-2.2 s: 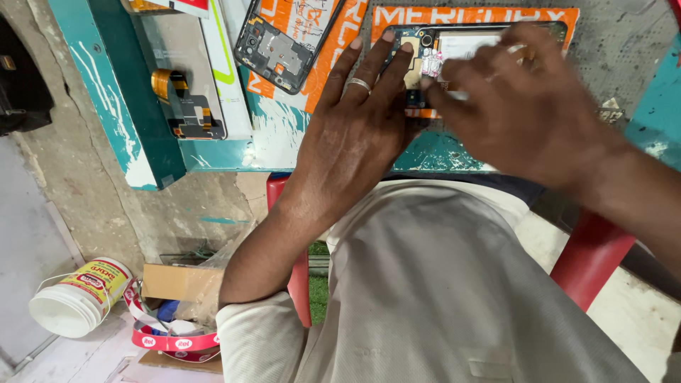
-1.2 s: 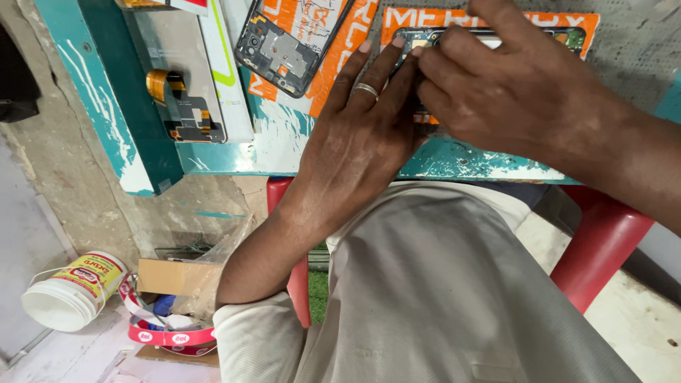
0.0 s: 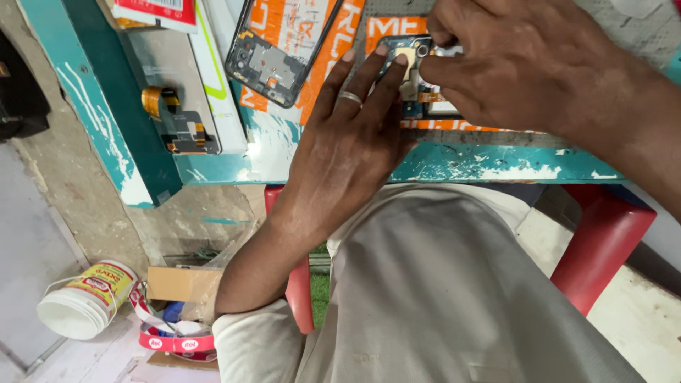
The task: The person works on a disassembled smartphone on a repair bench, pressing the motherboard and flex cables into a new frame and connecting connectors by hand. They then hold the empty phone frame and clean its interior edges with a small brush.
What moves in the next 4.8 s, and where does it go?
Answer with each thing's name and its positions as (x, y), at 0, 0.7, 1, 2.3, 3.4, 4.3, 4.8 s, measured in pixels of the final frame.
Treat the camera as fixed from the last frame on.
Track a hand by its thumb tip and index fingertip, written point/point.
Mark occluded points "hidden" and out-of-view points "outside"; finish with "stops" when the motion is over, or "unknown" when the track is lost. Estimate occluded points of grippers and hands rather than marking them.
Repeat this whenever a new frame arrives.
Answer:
black phone frame: (283, 36) (283, 36) (283, 36) (283, 36) (320, 26) (386, 45) (391, 46)
left hand: (415, 134)/(391, 100) (430, 115)/(412, 88) (429, 114)/(416, 96) (421, 113)/(415, 97) (363, 97)/(310, 39) (440, 165)/(279, 37) (355, 48)/outside
right hand: (451, 77)/(449, 70) (548, 121)/(568, 58) (536, 101)/(571, 52) (524, 107)/(565, 46) outside/(647, 121) (628, 78)/outside outside

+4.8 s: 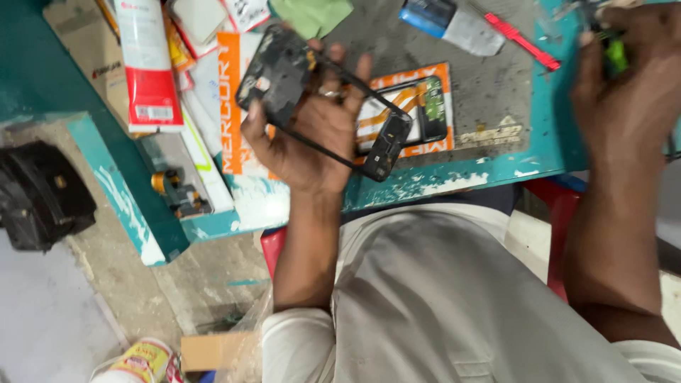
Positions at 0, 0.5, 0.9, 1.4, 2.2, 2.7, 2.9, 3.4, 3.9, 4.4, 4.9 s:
black phone frame: (325, 102) (348, 111) (367, 99) (322, 115) (274, 146) (270, 107) (284, 96) (301, 102) (302, 102) (308, 97) (309, 95)
green and black brush: (614, 51) (553, 91) (467, 149) (473, 117) (437, 117) (463, 106) (473, 102) (453, 105) (455, 96) (458, 93) (490, 80)
left hand: (254, 110)/(285, 47) (245, 83)/(289, 65) (280, 68)/(325, 38) (223, 143)/(194, 73) (282, 192)/(293, 73) (252, 148)/(289, 52) (263, 118)/(330, 66) (288, 127)/(360, 72) (286, 130)/(360, 67) (292, 130)/(360, 54) (276, 131)/(342, 48)
right hand: (601, 55)/(609, 38) (580, 72)/(578, 58) (438, 114)/(437, 85) (444, 103)/(424, 83) (457, 106)/(442, 69) (431, 166)/(401, 150) (458, 116)/(452, 109) (407, 157)/(414, 137) (437, 153)/(438, 139) (402, 136)/(415, 121) (446, 133)/(464, 121)

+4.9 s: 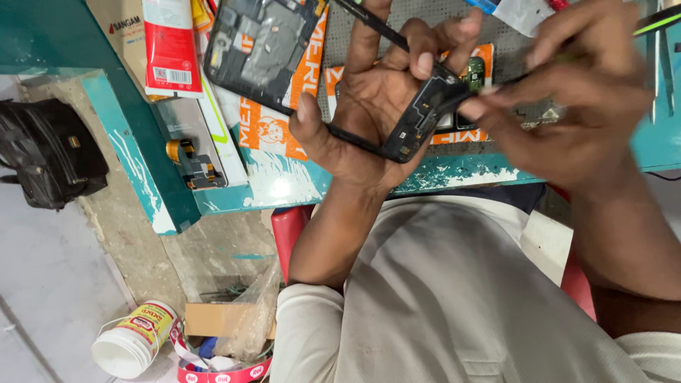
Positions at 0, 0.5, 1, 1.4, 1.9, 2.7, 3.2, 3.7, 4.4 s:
black phone frame: (335, 69) (366, 74) (382, 87) (396, 108) (396, 104) (366, 96) (387, 97) (358, 188) (331, 145)
green and black brush: (553, 66) (639, 43) (583, 98) (482, 132) (502, 110) (512, 104) (520, 134) (526, 151) (548, 147)
left hand: (297, 107)/(381, 15) (300, 63)/(384, 35) (322, 62)/(402, 43) (340, 90)/(406, 74) (347, 95)/(407, 72) (319, 77)/(384, 55) (330, 90)/(400, 55) (411, 235)/(405, 90) (331, 202)/(378, 68)
right hand: (483, 125)/(507, 112) (584, 79)/(601, 57) (548, 102)/(569, 87) (488, 129)/(502, 117) (494, 121)/(512, 106) (508, 117)/(509, 111) (511, 131)/(514, 124) (493, 126)/(496, 112) (521, 131)/(525, 117)

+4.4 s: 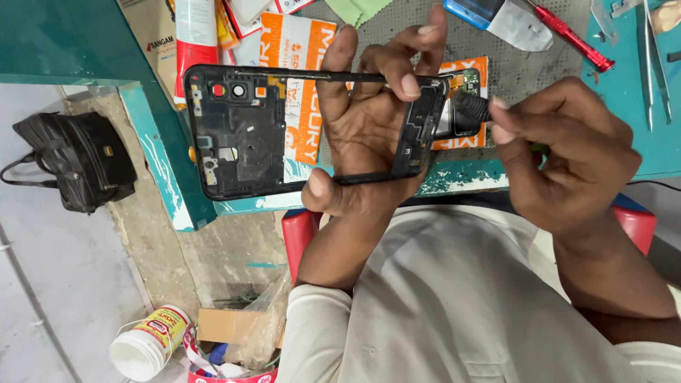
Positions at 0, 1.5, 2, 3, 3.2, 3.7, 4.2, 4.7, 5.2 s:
black phone frame: (315, 132) (249, 149) (254, 153) (240, 178) (240, 180) (246, 174) (245, 173) (248, 170) (250, 170)
green and black brush: (530, 144) (602, 83) stops
left hand: (315, 184)/(357, 63) (245, 179)/(256, 92) (257, 180)/(263, 92) (247, 198)/(255, 113) (248, 201)/(257, 119) (251, 197)/(264, 119) (250, 195)/(262, 118) (255, 191)/(267, 115) (257, 189)/(271, 112)
right hand: (503, 128)/(504, 114) outside (626, 78)/(617, 57) (590, 65)/(594, 55) (607, 86)/(617, 76) (592, 93)/(600, 89) (602, 94)/(598, 88) (599, 94)/(595, 85) (599, 90)/(599, 77)

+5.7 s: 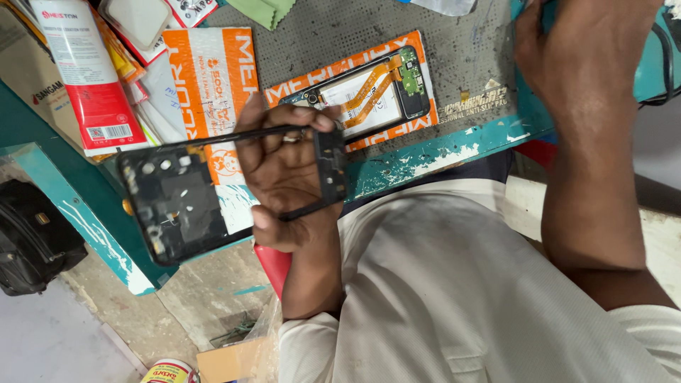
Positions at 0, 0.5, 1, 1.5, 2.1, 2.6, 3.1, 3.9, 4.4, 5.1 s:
black phone frame: (232, 191) (378, 99) (361, 128) (320, 239) (335, 265) (345, 254) (327, 229) (315, 205) (300, 141) (358, 113)
green and black brush: (585, 4) (585, 4) (585, 4) (585, 4) (585, 4) (585, 4) (585, 4) (585, 4) (598, 17) (520, 127)
small metal scalpel blade: hidden (489, 68) (481, 56) (498, 71) (405, 146) (403, 143) (418, 121) (453, 111) (485, 65) (485, 65)
left hand: (258, 209)/(269, 107) (411, 149)/(453, 72) (367, 164)/(437, 62) (357, 268)/(326, 159) (386, 303)/(331, 205) (393, 294)/(349, 186) (346, 283)/(331, 173) (338, 246)/(321, 142) (285, 164)/(333, 89) (288, 98)/(363, 61)
right hand: (562, 21)/(558, 13) (513, 90)/(526, 76) (511, 71)/(499, 31) (534, 67)/(547, 55) (420, 143)/(443, 128) (415, 137)/(440, 132) (444, 106)/(463, 112) (476, 98)/(497, 92) (582, 42)/(579, 14) (515, 139)/(539, 105)

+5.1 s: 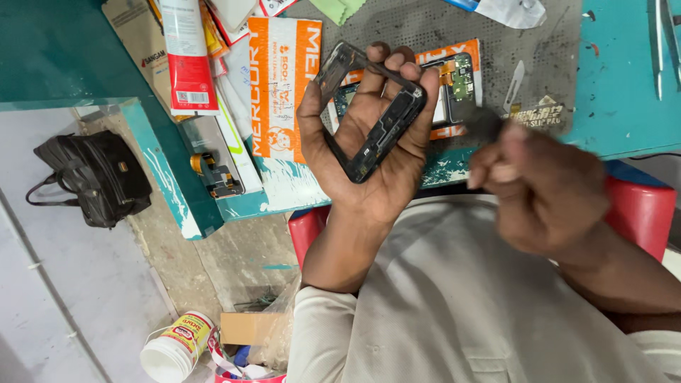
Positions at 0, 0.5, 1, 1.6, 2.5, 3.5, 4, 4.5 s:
black phone frame: (368, 111) (381, 118) (358, 108) (359, 108) (371, 108) (371, 116) (292, 152) (308, 144)
green and black brush: (504, 143) (444, 117) (452, 119) (449, 115) (452, 120) (467, 148) (491, 116) (515, 142)
left hand: (312, 90)/(377, 67) (323, 95)/(385, 78) (303, 94)/(365, 72) (307, 104)/(364, 74) (317, 96)/(377, 75) (319, 103)/(376, 83) (283, 178)/(333, 95) (306, 174)/(364, 81)
right hand: (509, 156)/(525, 125) (456, 134)/(441, 115) (468, 134)/(460, 109) (468, 129)/(458, 104) (472, 143)/(467, 120) (476, 145)/(455, 133) (499, 144)/(486, 111) (506, 133)/(460, 126)

